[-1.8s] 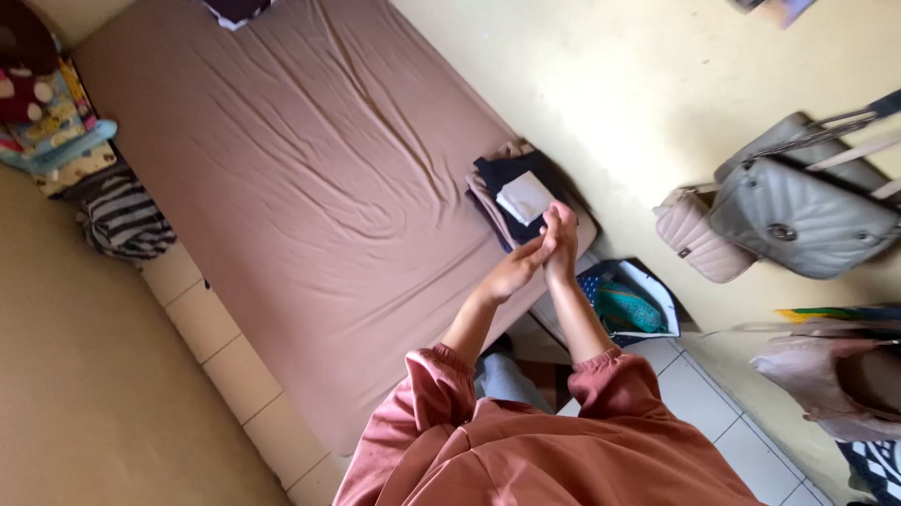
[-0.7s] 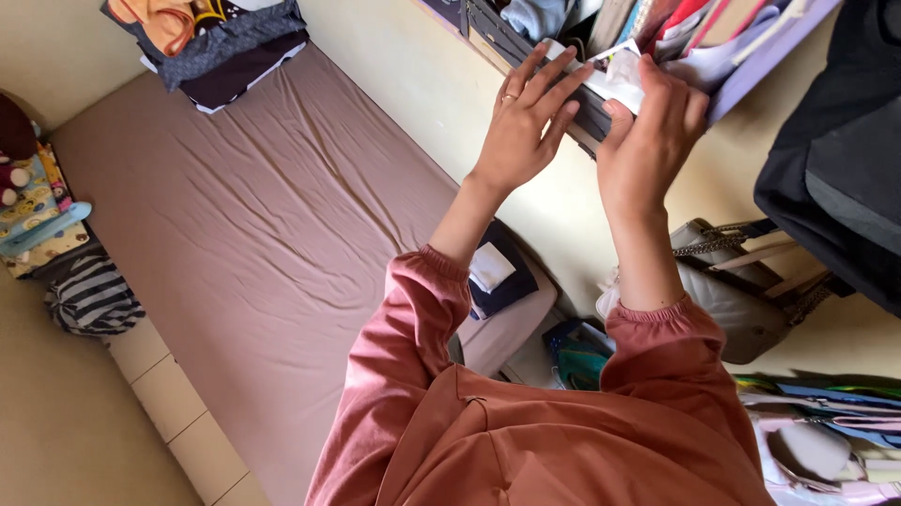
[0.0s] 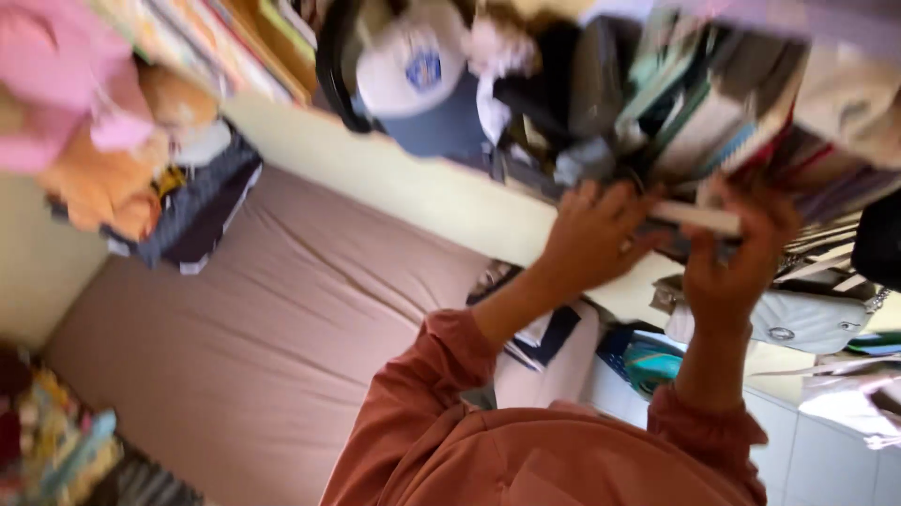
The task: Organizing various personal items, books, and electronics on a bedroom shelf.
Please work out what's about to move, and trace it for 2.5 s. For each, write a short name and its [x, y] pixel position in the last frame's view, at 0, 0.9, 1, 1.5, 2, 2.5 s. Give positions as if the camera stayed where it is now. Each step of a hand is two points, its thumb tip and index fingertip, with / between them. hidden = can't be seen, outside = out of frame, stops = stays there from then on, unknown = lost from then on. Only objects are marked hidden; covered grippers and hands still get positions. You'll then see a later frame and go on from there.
white handheld fan: [693, 216] [525, 212] [507, 217] [479, 251] [466, 263] hidden
dark glasses case: [597, 77] [619, 133] [622, 141] [490, 194] [472, 204] [478, 229]
black cloth: [542, 82] [542, 82] [542, 82] [542, 82] [583, 171] [583, 210]
left hand: [661, 237]/[658, 188] [535, 200]/[541, 204] [528, 193]/[530, 206] [476, 193]/[494, 173] [456, 199]/[475, 184] [451, 226]/[496, 198]
right hand: [691, 217]/[727, 192] [605, 169]/[647, 144] [615, 181]/[663, 161] [544, 171]/[582, 129] [582, 170]/[580, 128] [626, 172]/[636, 142]

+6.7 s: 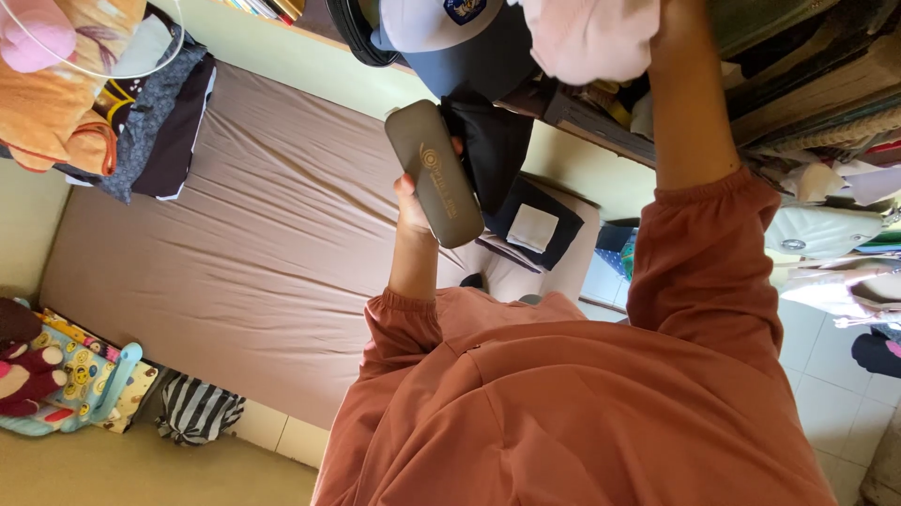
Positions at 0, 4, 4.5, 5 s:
dark glasses case: [434, 173] [462, 184] [465, 182] [465, 175]
beige-pink cloth: [591, 35] [534, 173] [540, 170] [541, 165]
left hand: [403, 177]/[449, 140] [435, 183]/[474, 158] [436, 182]/[476, 156] [435, 180]/[477, 148]

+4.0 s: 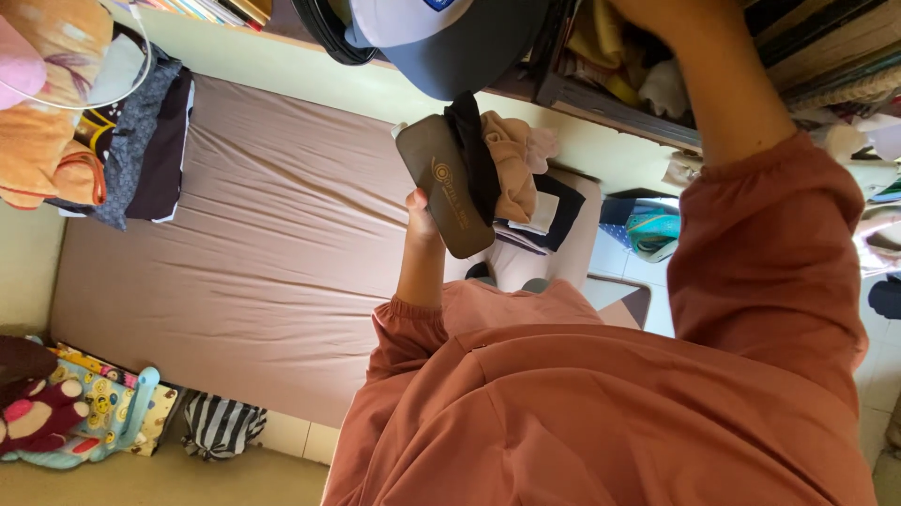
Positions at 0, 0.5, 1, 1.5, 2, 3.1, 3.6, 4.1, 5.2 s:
white handheld fan: hidden hidden hidden hidden hidden [431, 146] [470, 139] [427, 96] [487, 184]
dark glasses case: [445, 186] [447, 184] [446, 177] [444, 183] [442, 183] [461, 215] [503, 213] [489, 157] [522, 106]
black cloth: [473, 152] [477, 149] [477, 144] [478, 153] [474, 152] [513, 166] [555, 131] [556, 67] hidden
beige-pink cloth: [514, 162] [519, 158] [520, 155] [521, 167] [519, 164] [560, 171] [621, 146] [597, 67] [616, 57]
rolled light grey socks: [663, 89] [663, 89] [658, 95] [653, 103] [666, 82] [608, 89] [608, 89] hidden hidden
left hand: [417, 190]/[453, 158] [417, 189]/[454, 156] [415, 187]/[453, 148] [416, 189]/[455, 152] [416, 187]/[455, 151] [442, 227]/[493, 172] [475, 246]/[535, 176] [480, 176]/[507, 92] [518, 99]/[543, 64]

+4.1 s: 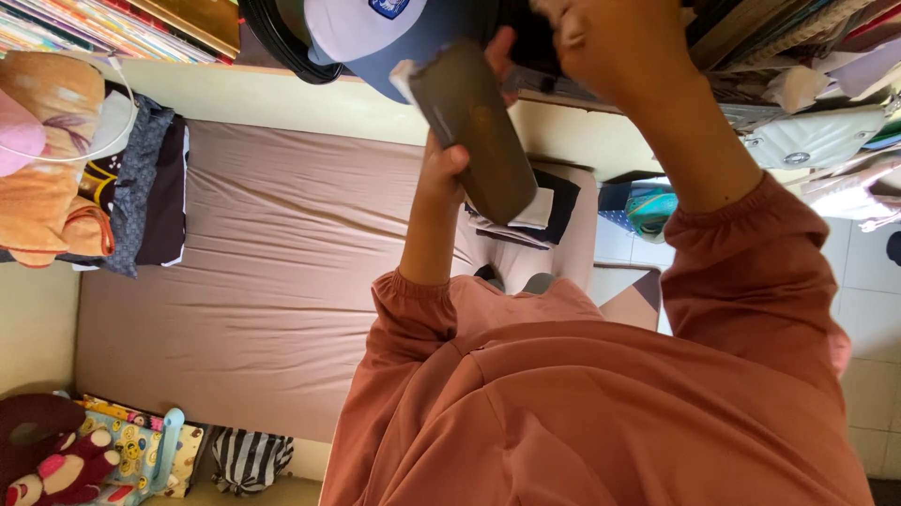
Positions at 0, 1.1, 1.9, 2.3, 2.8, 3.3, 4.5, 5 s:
white handheld fan: [405, 79] [475, 161] [486, 119] [480, 102] [486, 100] hidden hidden hidden
dark glasses case: [473, 132] [499, 78] [499, 35] [505, 23] [502, 21] [492, 27] outside hidden
beige-pink cloth: [559, 17] [581, 10] [562, 20] [564, 27] [557, 34] [558, 19] outside outside
left hand: [464, 150]/[484, 68] [493, 70]/[516, 36] outside outside outside outside unknown
right hand: [579, 20]/[562, 22] [578, 26]/[585, 6] [551, 57]/outside [553, 79]/outside [538, 83]/[542, 15] [539, 38]/outside outside [581, 6]/outside

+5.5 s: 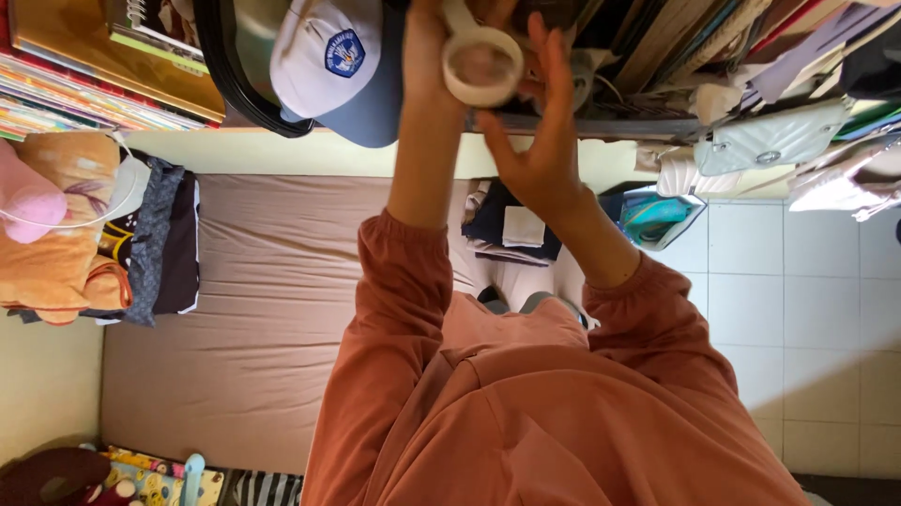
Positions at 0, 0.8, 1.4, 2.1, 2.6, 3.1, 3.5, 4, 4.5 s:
white handheld fan: [480, 62] [781, 60] [800, 81] [695, 54] [637, 53] [627, 43] [628, 35] [665, 83] [665, 83]
left hand: outside [617, 103]/[610, 88] [618, 95]/[608, 90] [595, 127]/[590, 105] [598, 111]/[593, 91] [611, 103]/[598, 61] [613, 89]/[591, 70] [622, 96]/[599, 76] [597, 93]/[599, 100]
right hand: [486, 113]/[556, 43] [751, 88]/[858, 48] [772, 109]/[873, 64] [674, 73]/[732, 20] [623, 86]/[675, 54] [621, 63]/[657, 45] [647, 66]/[669, 42] [769, 33]/[886, 38] outside

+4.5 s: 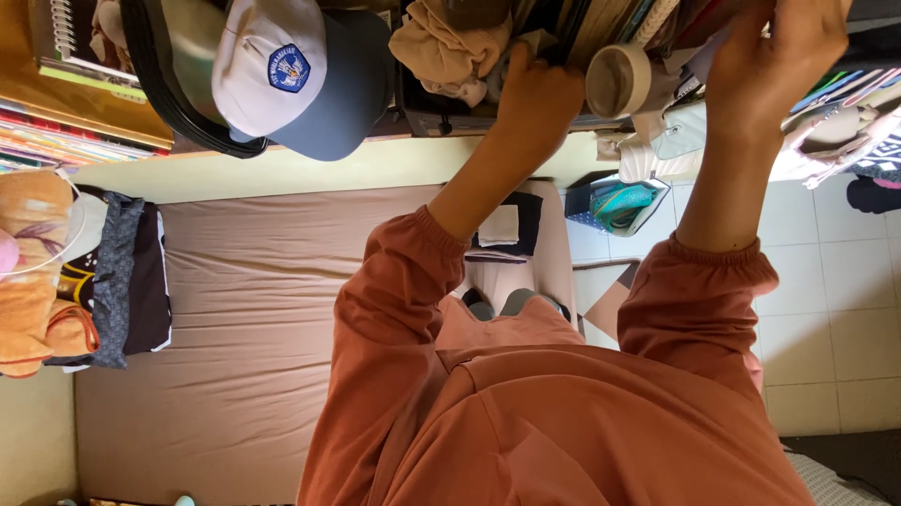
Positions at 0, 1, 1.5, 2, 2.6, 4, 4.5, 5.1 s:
white and blue cap with badge: [300, 79] [300, 79] [300, 79] [300, 79] [289, 90] [365, 243] [280, 214] [329, 198]
left hand: [563, 91]/[566, 97] [604, 122]/[573, 90] [589, 66]/[584, 15] [651, 20]/outside [313, 119]/[282, 142] [377, 257]/[381, 244] [291, 222]/[297, 192] [322, 175]/[340, 158]
right hand: outside outside [731, 23]/outside [726, 8]/outside [429, 185]/[422, 166] [400, 186]/[397, 172] [370, 185]/[383, 140] [426, 228]/[432, 183]

